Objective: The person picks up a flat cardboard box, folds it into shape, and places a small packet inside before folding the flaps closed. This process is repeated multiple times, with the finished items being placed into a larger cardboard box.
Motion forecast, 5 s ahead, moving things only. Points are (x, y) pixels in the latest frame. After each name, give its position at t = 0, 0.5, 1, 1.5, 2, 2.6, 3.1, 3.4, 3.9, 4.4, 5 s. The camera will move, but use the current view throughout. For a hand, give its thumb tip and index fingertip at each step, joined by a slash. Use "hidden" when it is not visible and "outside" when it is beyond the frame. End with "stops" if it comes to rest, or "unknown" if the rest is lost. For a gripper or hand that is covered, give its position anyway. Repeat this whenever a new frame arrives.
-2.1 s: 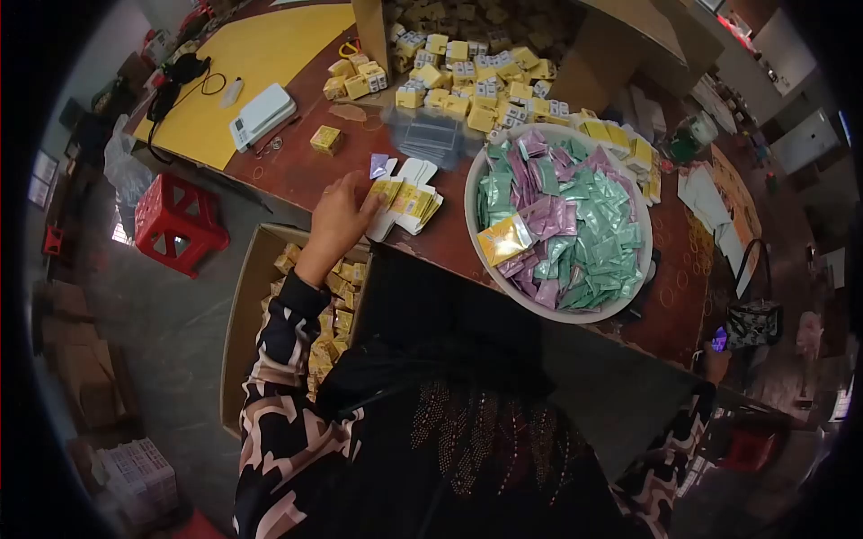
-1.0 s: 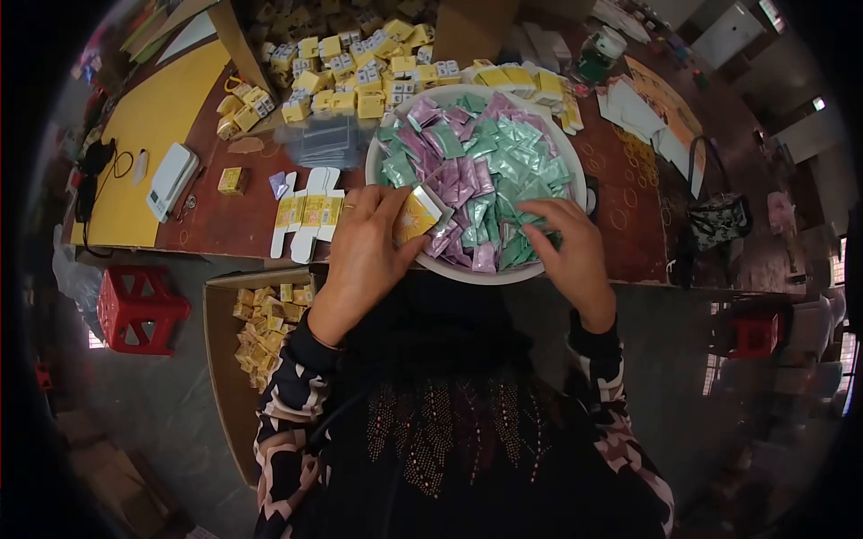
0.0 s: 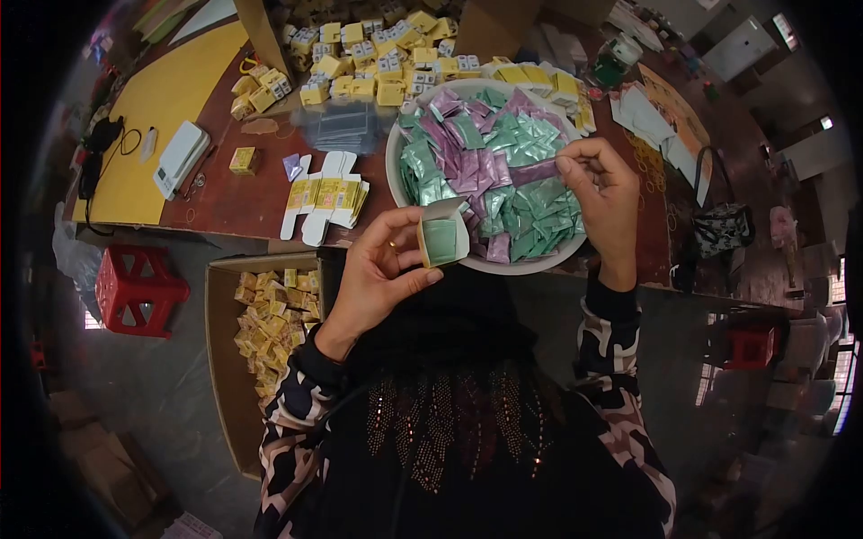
small yellow carton: (441, 239) (456, 251) (464, 257) (457, 288) (456, 272) (454, 273) (454, 272) (456, 269) (461, 269) (460, 272) (455, 282)
purple foil packet: (534, 171) (518, 202) stops
left hand: (439, 275)/(428, 210) (449, 280)/(437, 216) (460, 295)/(463, 238) (449, 300)/(446, 263) (451, 294)/(442, 235) (450, 293)/(439, 238) (448, 290)/(434, 236) (450, 291)/(436, 236) (457, 291)/(439, 231) (452, 288)/(446, 237) (445, 284)/(441, 259)
right hand: (563, 159)/(562, 154) (471, 292)/(470, 217) (466, 284)/(462, 215) (458, 290)/(443, 253) (455, 293)/(447, 265) (460, 257)/(452, 243) (457, 256)/(452, 245) (460, 241)/(458, 236) (464, 232)/(467, 227) (466, 246)/(461, 236) (461, 272)/(453, 262)

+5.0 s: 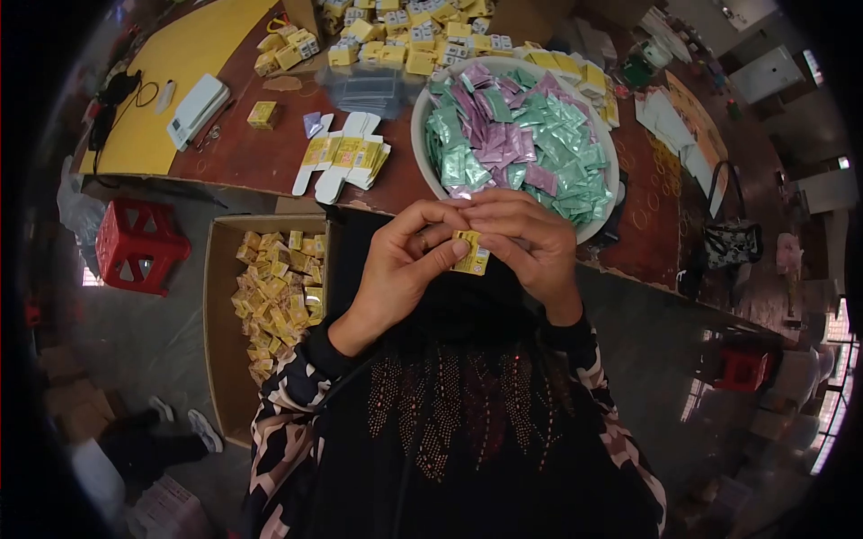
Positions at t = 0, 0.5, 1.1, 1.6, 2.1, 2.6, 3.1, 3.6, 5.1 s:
small yellow carton: (469, 252) (258, 268) hidden hidden hidden hidden hidden hidden hidden
small yellow carton: (316, 151) (316, 151) (319, 155) (307, 115) (458, 236) (483, 253) (471, 241) (483, 249) (471, 252)
left hand: (465, 246)/(463, 220) (273, 276)/(253, 246) (308, 181)/(289, 164) (273, 161)/(269, 157) (399, 250)/(410, 204) (479, 295)/(473, 194) (478, 284)/(470, 199) (491, 286)/(483, 219) (478, 294)/(460, 193)
right hand: (481, 236)/(476, 225) (579, 202)/(583, 161) (536, 216)/(526, 198) (529, 193)/(513, 171) (495, 204)/(483, 195) (498, 210)/(499, 198) (504, 200)/(510, 158) (496, 265)/(498, 203) (500, 216)/(502, 192)

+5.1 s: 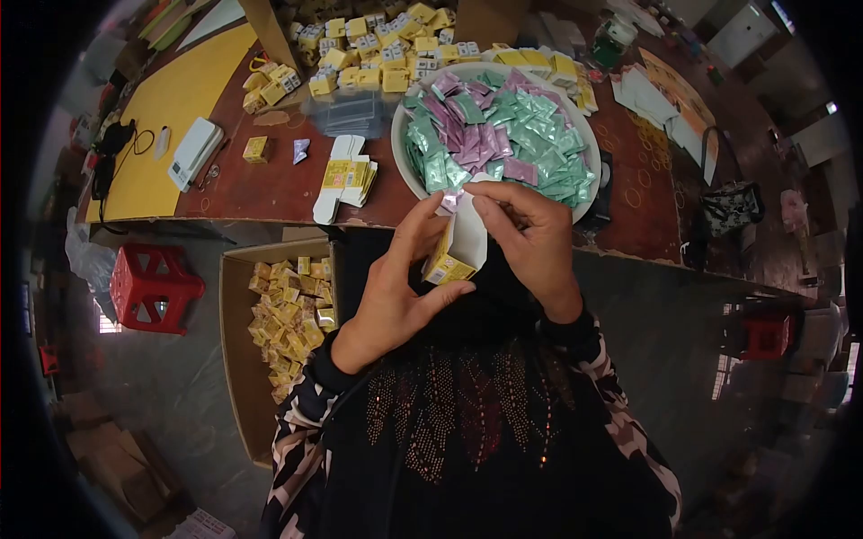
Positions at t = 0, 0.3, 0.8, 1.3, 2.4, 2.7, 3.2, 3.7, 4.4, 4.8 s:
small yellow carton: (456, 248) (442, 253) (458, 266) (454, 266) (451, 274) (451, 278) (446, 251) (455, 270) (453, 235) (455, 242)
purple foil packet: (519, 171) (519, 171) (519, 171) (519, 171) (519, 171) (519, 171) (519, 171) (517, 171) (521, 172) (467, 238)
left hand: (468, 287)/(434, 193) (455, 288)/(450, 227) (457, 288)/(466, 247) (452, 274)/(434, 222) (455, 284)/(446, 239) (454, 280)/(453, 256) (438, 245)/(422, 226) (438, 299)/(457, 243) (453, 269)/(442, 218) (459, 274)/(441, 220)
right hand: (476, 210)/(474, 186) (458, 283)/(454, 209) (462, 282)/(448, 226) (458, 269)/(449, 234) (465, 260)/(465, 251) (465, 271)/(464, 259) (454, 293)/(472, 212) (510, 207)/(507, 189) (529, 161)/(535, 146) (464, 216)/(462, 207)

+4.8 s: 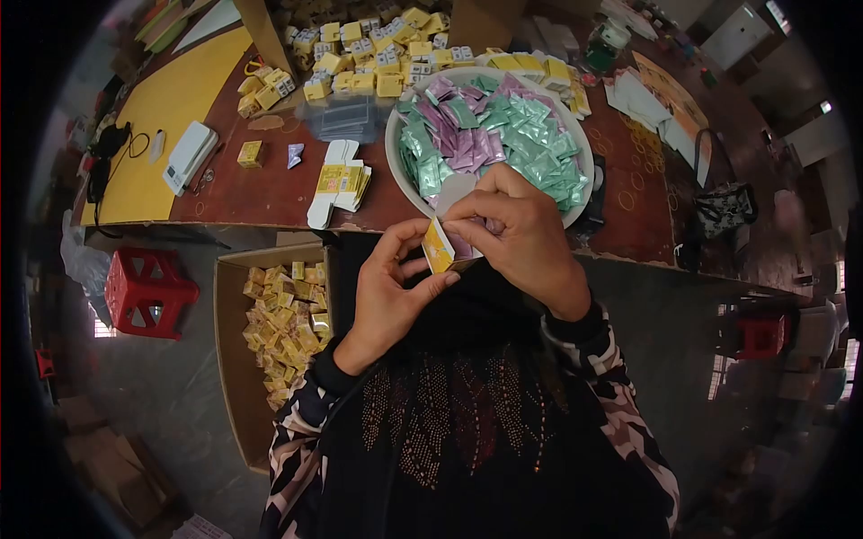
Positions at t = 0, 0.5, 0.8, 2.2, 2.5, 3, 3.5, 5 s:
small yellow carton: (449, 247) (460, 261) (459, 273) (447, 272) (447, 275) (343, 279) hidden hidden
small yellow carton: (336, 179) (336, 179) (336, 179) (336, 179) (336, 179) (336, 179) (341, 172) (435, 249)
left hand: (454, 278)/(435, 224) (453, 289)/(446, 227) (453, 291)/(462, 259) (450, 282)/(426, 210) (445, 281)/(425, 228) (348, 298)/(341, 253) (361, 185)/(315, 153) (440, 278)/(439, 230)
right hand: (458, 220)/(456, 211) (466, 309)/(445, 212) (450, 293)/(442, 230) (448, 253)/(438, 233) (449, 269)/(437, 244) (470, 269)/(479, 196) (466, 251)/(460, 212) (439, 262)/(440, 196)

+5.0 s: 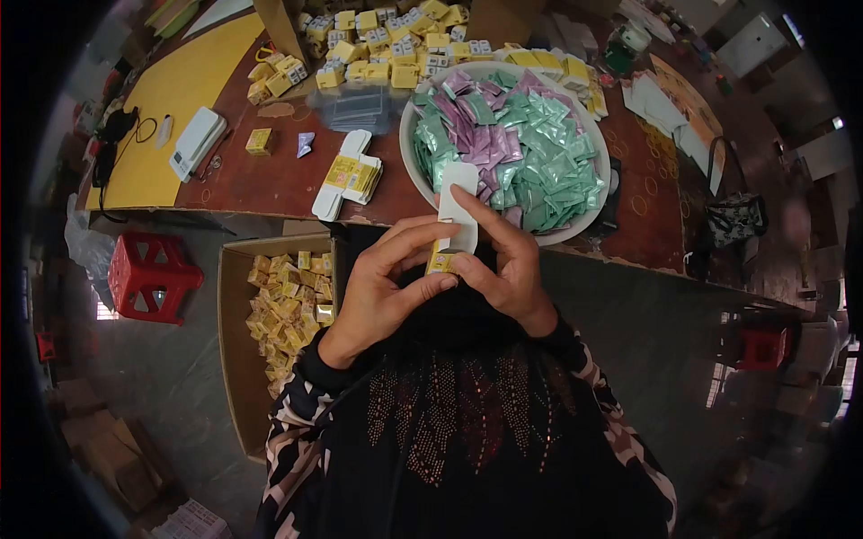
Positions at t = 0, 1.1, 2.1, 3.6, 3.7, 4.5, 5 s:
small yellow carton: (449, 249) (446, 271) (446, 271) (409, 242) (419, 221) (453, 233) (462, 270)
purple foil packet: hidden hidden hidden (484, 136) (501, 125) (457, 229) hidden
left hand: (453, 280)/(454, 231) (448, 276)/(429, 231) (454, 281)/(442, 235) (407, 268)/(402, 215) (421, 254)/(411, 202) (453, 264)/(436, 206) (456, 285)/(462, 251)
right hand: (453, 263)/(456, 194) (449, 268)/(448, 248) (456, 259)/(461, 250) (495, 142)/(491, 133) (512, 128)/(512, 119) (470, 225)/(470, 179) (454, 274)/(447, 224)

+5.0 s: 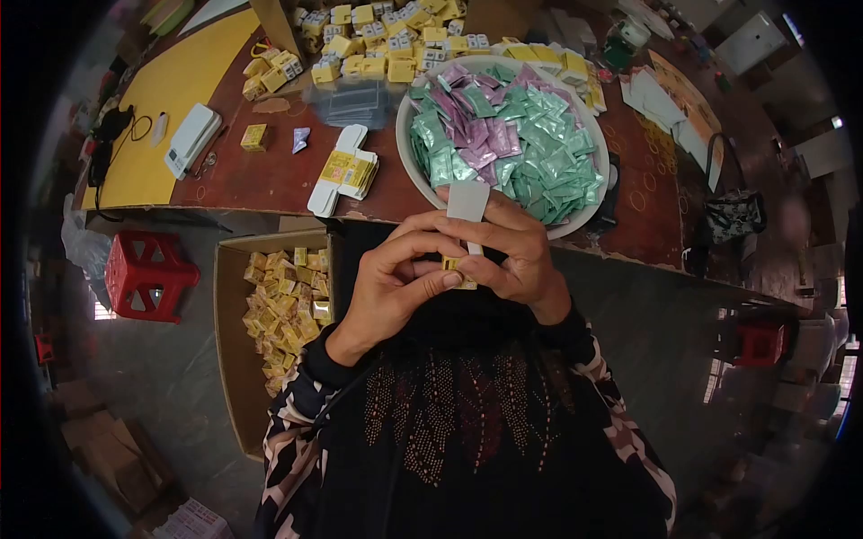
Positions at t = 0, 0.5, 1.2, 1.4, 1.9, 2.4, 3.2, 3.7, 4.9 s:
small yellow carton: (460, 267) (455, 257) (452, 254) (450, 257) (374, 258) hidden hidden hidden hidden
small yellow carton: (340, 167) (340, 167) (340, 167) (340, 167) (340, 167) (347, 161) (435, 230) (441, 260) (438, 258)
left hand: (454, 281)/(460, 247) (453, 268)/(429, 194) (454, 269)/(434, 197) (450, 268)/(433, 213) (375, 274)/(372, 238) (363, 179)/(322, 138) (442, 255)/(423, 196) (450, 284)/(451, 247) (446, 273)/(426, 230)
right hand: (452, 271)/(444, 220) (452, 270)/(441, 236) (453, 240)/(442, 223) (453, 247)/(442, 227) (478, 241)/(475, 184) (471, 230)/(461, 206) (434, 254)/(440, 183) (447, 264)/(430, 211) (447, 261)/(443, 240)

